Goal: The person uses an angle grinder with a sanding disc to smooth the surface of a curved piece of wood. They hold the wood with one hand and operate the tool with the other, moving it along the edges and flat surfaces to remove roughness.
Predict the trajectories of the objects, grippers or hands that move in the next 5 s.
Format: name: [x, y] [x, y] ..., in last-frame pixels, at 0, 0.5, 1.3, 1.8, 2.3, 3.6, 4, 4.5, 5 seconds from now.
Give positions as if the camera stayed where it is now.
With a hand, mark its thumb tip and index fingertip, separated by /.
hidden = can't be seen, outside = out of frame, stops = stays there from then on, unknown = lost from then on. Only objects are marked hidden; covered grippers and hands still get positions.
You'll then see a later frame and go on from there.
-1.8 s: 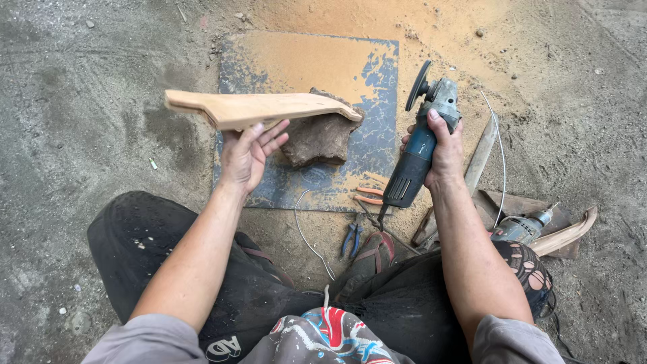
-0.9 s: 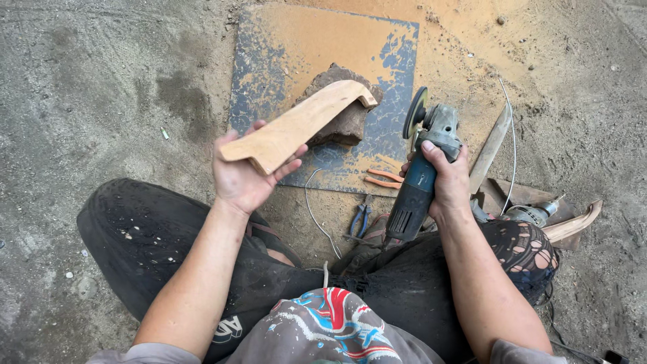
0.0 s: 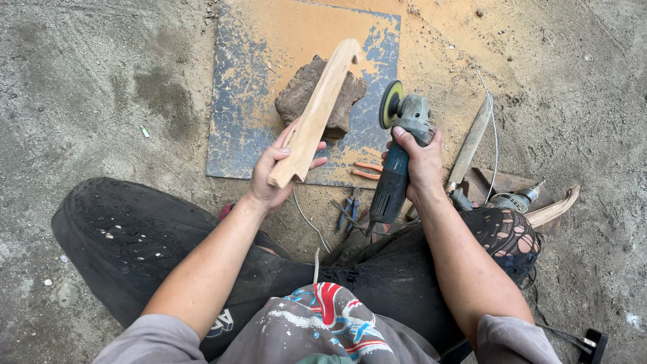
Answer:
curved piece of light wood: [317, 111] [317, 124] [314, 127] [321, 128] [316, 138] [310, 138] [309, 138] [309, 139] [304, 145]
blue and grey angle grinder: [397, 159] [376, 154] [374, 151] [332, 167] [370, 106] [384, 114] [389, 120] [381, 112] [342, 134]
left hand: [289, 153]/[305, 119] [304, 174]/[300, 171] [307, 196]/[280, 184] [305, 207]/[285, 198] [303, 208]/[284, 194] [294, 208]/[279, 194] stops
right hand: [397, 130]/[418, 125] [352, 155]/[390, 121] [348, 155]/[381, 120] [320, 181]/[327, 141] [342, 104]/[375, 64] [361, 106]/[393, 75] [366, 109]/[400, 83] [354, 102]/[389, 74] [324, 143]/[344, 102]

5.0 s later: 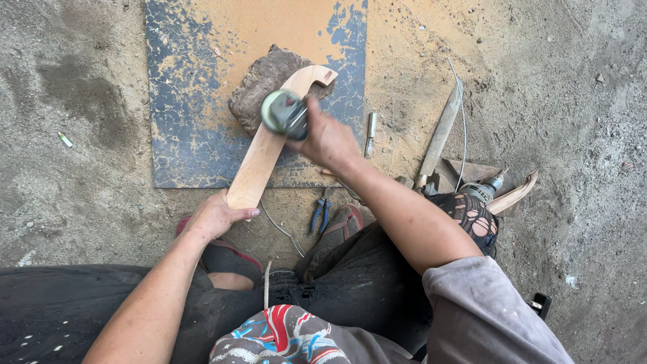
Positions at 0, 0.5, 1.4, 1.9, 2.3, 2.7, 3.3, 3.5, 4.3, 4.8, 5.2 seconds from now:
curved piece of light wood: [267, 143] [273, 133] [272, 133] [272, 132] [272, 132] [273, 131] [267, 137] [272, 131] [271, 130] [264, 135] [265, 134]
blue and grey angle grinder: [308, 134] [361, 106] [357, 111] [362, 105] [359, 109] [359, 107] [318, 136] [346, 113] [359, 107] [320, 148] [320, 142]
right hand: [289, 145]/[309, 97] [334, 92]/[372, 64] [330, 100]/[367, 70] [336, 91]/[373, 64] [333, 93]/[372, 62] [329, 92]/[369, 61] [297, 143]/[319, 102] [321, 112]/[356, 72] [335, 93]/[372, 67] [301, 156]/[322, 112] [303, 147]/[323, 103]

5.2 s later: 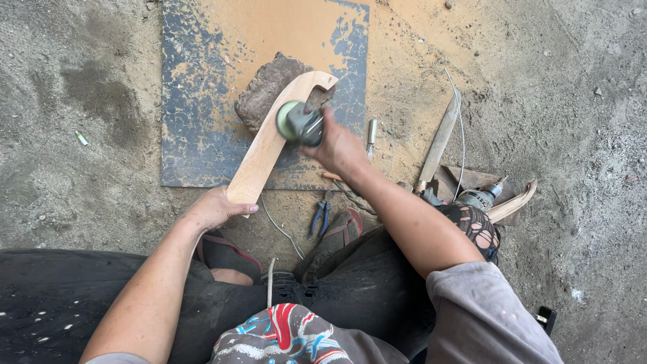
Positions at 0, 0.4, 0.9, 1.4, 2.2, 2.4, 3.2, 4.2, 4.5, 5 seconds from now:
curved piece of light wood: [269, 138] [273, 132] [270, 137] [268, 136] [262, 143] [268, 138] [275, 131] [278, 118] [275, 135] [279, 120]
blue and grey angle grinder: [321, 145] [364, 112] [327, 146] [323, 146] [310, 152] [317, 143] [364, 124] [301, 158] [338, 117] [295, 161]
right hand: [304, 150]/[325, 109] [337, 94]/[378, 68] [302, 151]/[328, 110] [301, 150]/[323, 109] [291, 162]/[311, 119] [296, 150]/[318, 107] [340, 106]/[378, 85] [282, 170]/[298, 124] [309, 114]/[343, 74] [277, 174]/[290, 124]

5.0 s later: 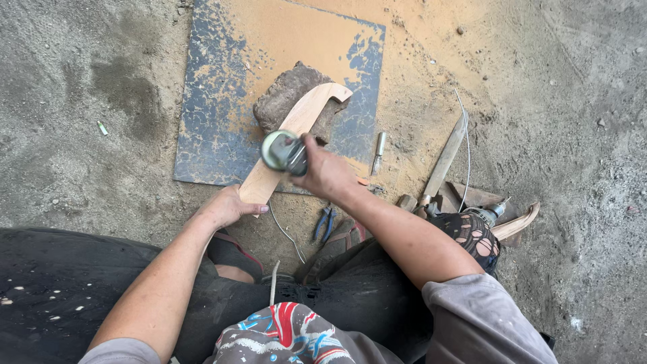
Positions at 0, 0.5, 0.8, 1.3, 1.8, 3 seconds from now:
curved piece of light wood: [292, 126] [285, 143] [286, 143] [273, 158] [283, 122] [344, 108]
blue and grey angle grinder: [306, 166] [353, 122] [357, 126] [310, 157] [385, 115] [439, 144]
left hand: [269, 211]/[253, 199] [266, 213]/[248, 197] [268, 210]/[252, 197] [268, 211]/[247, 197] [285, 191]/[279, 200] outside
right hand: [287, 177]/[304, 130] [327, 114]/[366, 77] [329, 118]/[364, 87] [295, 168]/[309, 124] [365, 91]/[410, 76] [436, 115]/[475, 108]

